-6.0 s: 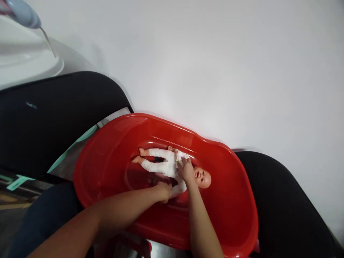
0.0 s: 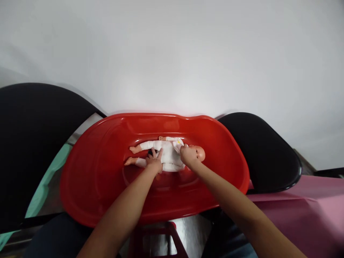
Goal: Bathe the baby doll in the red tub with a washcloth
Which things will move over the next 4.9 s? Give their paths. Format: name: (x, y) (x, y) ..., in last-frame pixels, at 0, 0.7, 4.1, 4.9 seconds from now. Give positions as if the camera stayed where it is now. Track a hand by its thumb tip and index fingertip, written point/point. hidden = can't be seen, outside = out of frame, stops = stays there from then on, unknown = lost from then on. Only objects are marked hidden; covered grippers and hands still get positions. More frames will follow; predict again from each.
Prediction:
white washcloth with yellow print: (178, 145) (183, 153) hidden (143, 143)
left hand: (159, 173)/(161, 148) (177, 158)/(181, 148) (160, 176)/(167, 169) (143, 145)/(143, 138)
right hand: (185, 154)/(183, 150) (181, 160)/(178, 159) (193, 159)/(185, 146) (193, 160)/(186, 147)

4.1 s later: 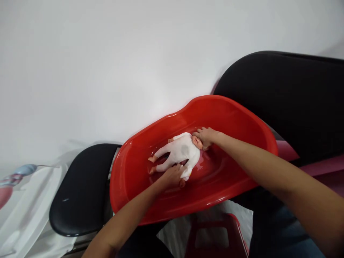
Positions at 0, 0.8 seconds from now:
left hand: (182, 176)/(186, 166) (159, 153)/(157, 148)

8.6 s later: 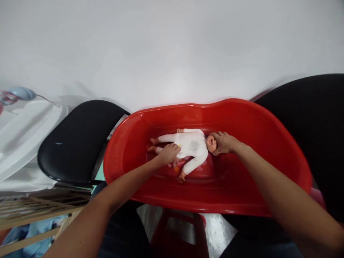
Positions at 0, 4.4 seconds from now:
baby doll in white: (188, 145) (192, 136)
white washcloth with yellow print: (175, 148) (222, 148)
left hand: (176, 153)/(178, 150) (193, 130)/(190, 125)
right hand: (214, 152)/(208, 135) (222, 149)/(222, 146)

